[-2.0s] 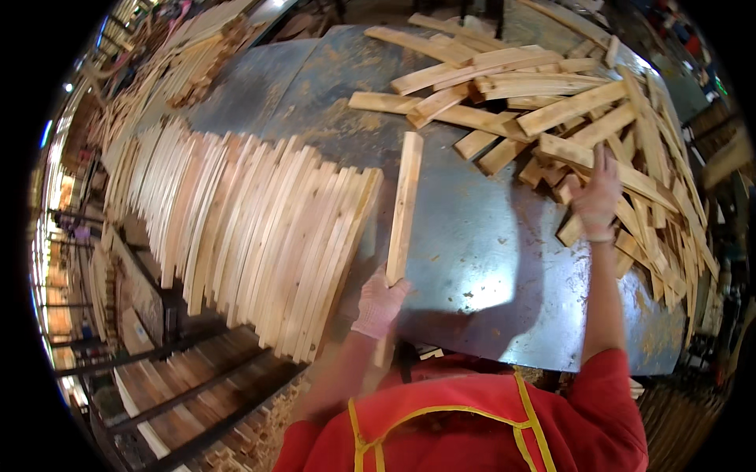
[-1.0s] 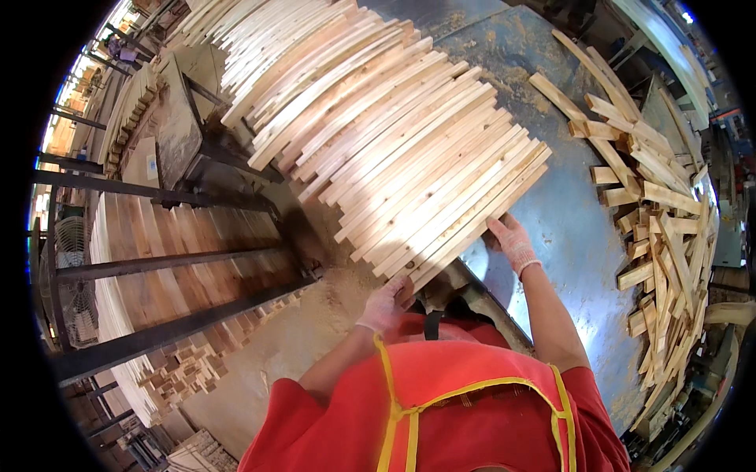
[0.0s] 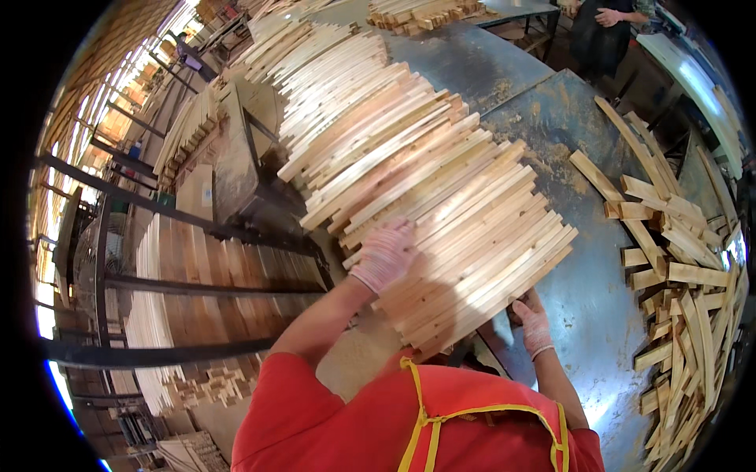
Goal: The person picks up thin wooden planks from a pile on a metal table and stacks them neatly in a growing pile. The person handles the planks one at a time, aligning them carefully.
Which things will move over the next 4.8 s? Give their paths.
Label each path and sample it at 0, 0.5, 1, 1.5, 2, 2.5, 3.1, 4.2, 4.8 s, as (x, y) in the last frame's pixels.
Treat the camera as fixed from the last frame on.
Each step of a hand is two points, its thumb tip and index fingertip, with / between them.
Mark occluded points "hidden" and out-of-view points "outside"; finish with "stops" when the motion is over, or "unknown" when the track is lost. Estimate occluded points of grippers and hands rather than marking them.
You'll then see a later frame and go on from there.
pale wooden plank: (428, 201) (376, 134) (370, 169) (370, 169) (370, 169) hidden hidden hidden hidden
yellowish wooden plank: hidden hidden (425, 210) (437, 208) (484, 182) (378, 209) (665, 387) stops
pale wooden plank: hidden hidden hidden hidden hidden hidden (518, 287) (536, 370) (481, 276)
left hand: (414, 249)/(411, 225) (348, 175)/(349, 158) (318, 209)/(312, 209) (369, 257)/(380, 255) (426, 257)/(440, 245) (361, 207)/(369, 189) (383, 186)/(379, 154) (465, 322)/(478, 298) (430, 303)/(442, 276)
right hand: (515, 302)/(520, 281) (517, 300)/(532, 287) (519, 302)/(533, 292) (522, 297)/(538, 283) (463, 186)/(465, 186) (446, 235)/(448, 188) (488, 299)/(506, 303) (513, 370)/(515, 356) (475, 323)/(486, 297)

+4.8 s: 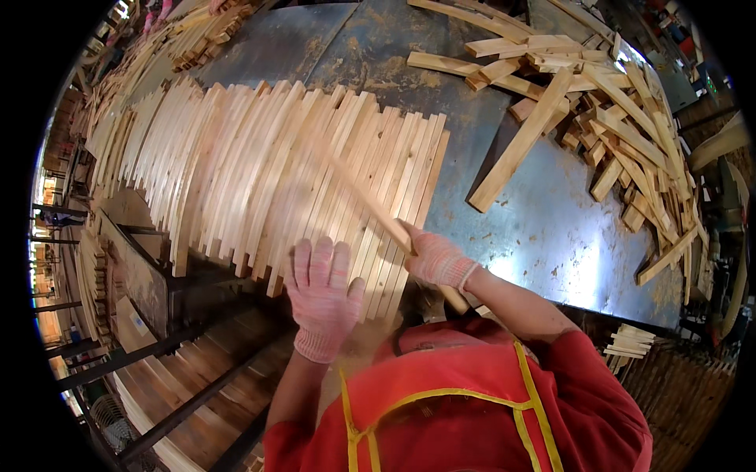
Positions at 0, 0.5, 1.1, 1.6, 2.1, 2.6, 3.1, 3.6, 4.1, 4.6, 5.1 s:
yellowish wooden plank: (522, 139) (519, 143) (429, 224) hidden hidden hidden hidden hidden hidden hidden hidden
pale wooden plank: (384, 218) (327, 183) (316, 205) hidden hidden hidden hidden hidden hidden hidden hidden
pale wooden plank: hidden hidden hidden (495, 211) (483, 216) (421, 204) (421, 211) hidden hidden hidden hidden
bundle of wooden planks: hidden hidden hidden hidden hidden (376, 215) (381, 212) (409, 211) (433, 198) (403, 164) (392, 208)
left hand: (352, 275)/(341, 244) (326, 237)/(305, 221) (316, 279)/(296, 266) (459, 298)/(440, 265) (427, 264)/(424, 238) (302, 243)/(289, 201) (309, 311)/(313, 311) (360, 320)/(366, 320) (417, 196)/(384, 197) (369, 169)/(350, 137) (325, 240)/(330, 216)
right hand: (411, 263)/(405, 232) (529, 145)/(535, 145) (413, 252)/(421, 226) (474, 220)/(483, 211) (478, 212)/(477, 207) (404, 234)/(421, 211) (406, 239)/(421, 216) (437, 211)/(451, 192) (453, 191)/(470, 174) (470, 170)/(505, 111) (434, 244)/(433, 220)

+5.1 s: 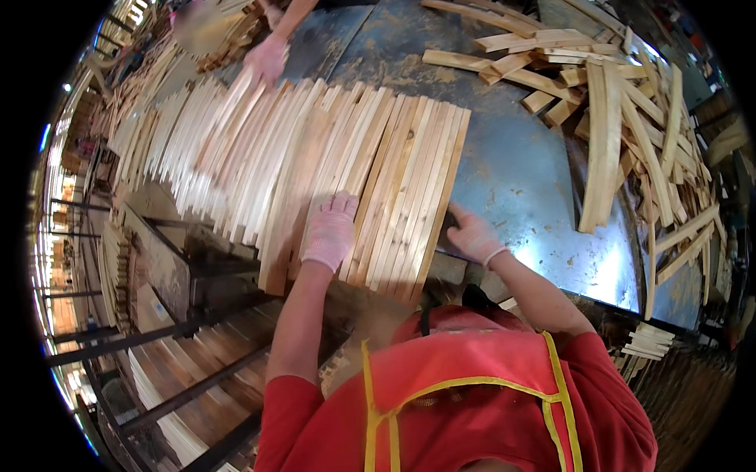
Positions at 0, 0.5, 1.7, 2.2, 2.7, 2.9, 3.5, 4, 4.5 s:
bundle of wooden planks: (413, 195) (401, 181) stops
tan wooden planks: hidden (434, 208) (483, 188) (456, 187) (424, 174) (363, 179) (322, 164) (324, 191) (324, 191)
pale wooden plank: hidden hidden hidden (569, 81) (569, 81) (569, 81) (569, 81) (569, 81) (624, 162)
pale wooden plank: hidden hidden hidden hidden hidden hidden hidden (612, 166) (583, 195)
left hand: (348, 223)/(354, 201) (361, 277)/(372, 275) (346, 276)/(352, 277) (302, 228)/(328, 227) (304, 245)/(281, 215) (305, 246)/(270, 220) (337, 238)/(301, 207) (457, 226)/(440, 183) (521, 225)/(510, 213)
right hand: (453, 231)/(453, 208) (428, 267)/(429, 266) (464, 230)/(475, 214) (431, 237)/(460, 214) (412, 220)/(428, 188) (361, 241)/(386, 207) (342, 263)/(349, 225) (610, 157)/(610, 159) (555, 201)/(563, 195)

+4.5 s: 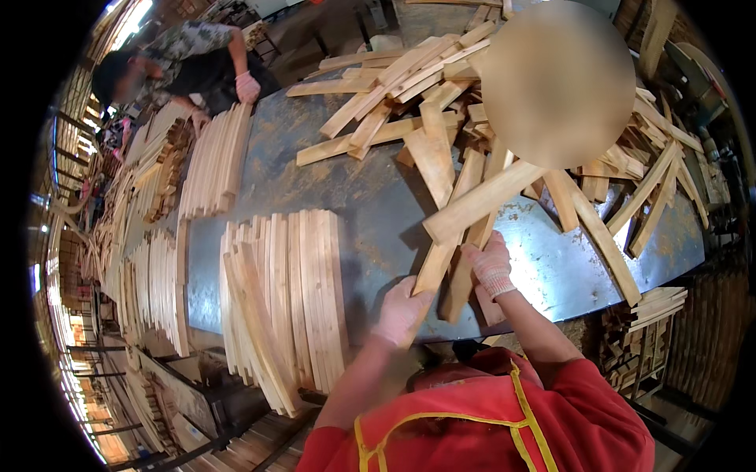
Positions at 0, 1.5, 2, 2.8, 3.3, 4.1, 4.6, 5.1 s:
pale wooden plank: (446, 236) (382, 257) (353, 294) (359, 299) hidden hidden hidden hidden
pale wooden plank: (475, 242) (414, 264) (414, 264) (402, 249) (356, 303) hidden hidden hidden
pale wooden plank: hidden (445, 191) (445, 191) (440, 192) (370, 287) hidden hidden hidden
pale wooden plank: (490, 198) (437, 224) (455, 275) (435, 227) (377, 281) (403, 271) (396, 292) hidden
yellowish wooden plank: hidden hidden hidden (514, 153) (514, 153) (456, 261) (415, 282) (386, 290)
pair of wooden planks: hidden hidden hidden hidden hidden (450, 138) (450, 138) (461, 115)
left hand: (430, 294)/(422, 282) (403, 333)/(391, 318) (372, 346)/(343, 330) (431, 329)/(405, 301) (409, 357)/(375, 330) (422, 345)/(395, 323) (383, 364)/(374, 341) (391, 346)/(379, 326)
right hand: (462, 250)/(475, 233) (449, 271)/(463, 231) (381, 350)/(364, 320) (437, 233)/(450, 211) (384, 329)/(393, 295) (449, 302)/(452, 281) (412, 325)/(428, 286) (473, 142)/(461, 100)

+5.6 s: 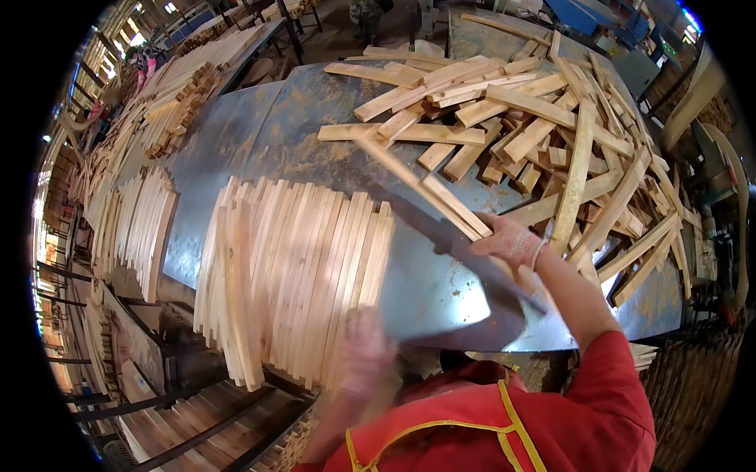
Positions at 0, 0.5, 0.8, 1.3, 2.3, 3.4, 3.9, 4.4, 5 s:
pair of wooden planks: (449, 206) (419, 307) (395, 290) (397, 296) hidden hidden hidden hidden hidden
yellowish wooden plank: (575, 171) (575, 171) (575, 171) (547, 222) (412, 292) hidden hidden hidden hidden
tan wooden plank: (555, 203) (555, 203) (555, 203) (530, 248) (394, 291) hidden hidden hidden hidden
tan wooden plank: (612, 206) (612, 206) (612, 206) (612, 206) (581, 246) (434, 287) (419, 317) hidden hidden
pale wooden plank: hidden hidden hidden hidden hidden (551, 186) (434, 325) (427, 311) hidden
tan wooden plank: hidden hidden hidden hidden hidden (522, 207) (522, 207) (527, 215) (454, 293)
pale wooden plank: hidden hidden hidden hidden hidden hidden hidden (399, 311) (394, 279)
left hand: (394, 342)/(379, 310) (413, 380)/(392, 348) (389, 354)/(370, 323) (449, 332)/(437, 297) (408, 360)/(390, 328) (422, 365)/(412, 344) (391, 416)/(382, 405) (370, 402)/(380, 391) (394, 354)/(366, 322)
right hand: (469, 250)/(468, 221) (413, 266)/(430, 263) (426, 250)/(439, 240) (530, 247)/(520, 240) (559, 258)/(578, 252) (562, 227)/(563, 202) (431, 315)/(440, 299) (520, 228)/(526, 195) (448, 283)/(457, 284)

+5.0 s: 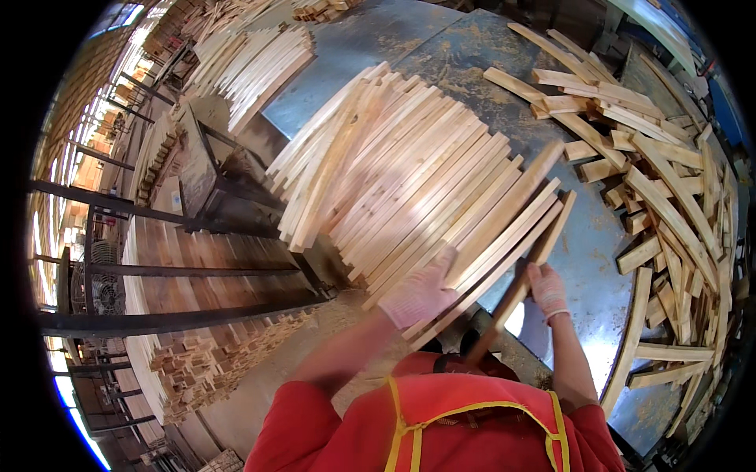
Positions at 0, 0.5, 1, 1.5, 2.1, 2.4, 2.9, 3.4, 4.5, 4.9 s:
tan wooden plank: (528, 274) (497, 274) (500, 270) (500, 270) hidden hidden hidden hidden hidden hidden
pale wooden plank: (490, 227) (341, 178) (342, 187) hidden hidden hidden hidden hidden hidden hidden
pale wooden plank: hidden hidden (426, 216) (438, 206) (418, 180) (343, 187) (346, 193) (346, 193) hidden hidden
tan wooden plank: hidden hidden hidden (608, 225) (651, 230) (528, 286) (499, 268) (499, 268) hidden hidden
yellowish wooden plank: hidden hidden hidden (650, 294) (650, 294) (650, 294) (650, 294) (588, 302) (503, 262) (503, 262)
pale wooden plank: hidden hidden hidden hidden hidden hidden hidden hidden (685, 254) (667, 258)
left hand: (451, 293)/(442, 250) (323, 260)/(311, 234) (371, 278)/(376, 274) (310, 264)/(346, 271) (391, 239)/(385, 204) (315, 249)/(305, 221) (380, 310)/(392, 315) (344, 304)/(375, 319) (317, 238)/(314, 206) (444, 290)/(446, 249)
right hand: (527, 263)/(531, 270) (494, 273)/(507, 257) (492, 274)/(502, 261) (598, 235)/(615, 202) (644, 226)/(644, 224) (536, 257)/(540, 256) (583, 282)/(605, 276) (575, 307)/(581, 304) (622, 301)/(618, 298) (627, 267)/(626, 259)

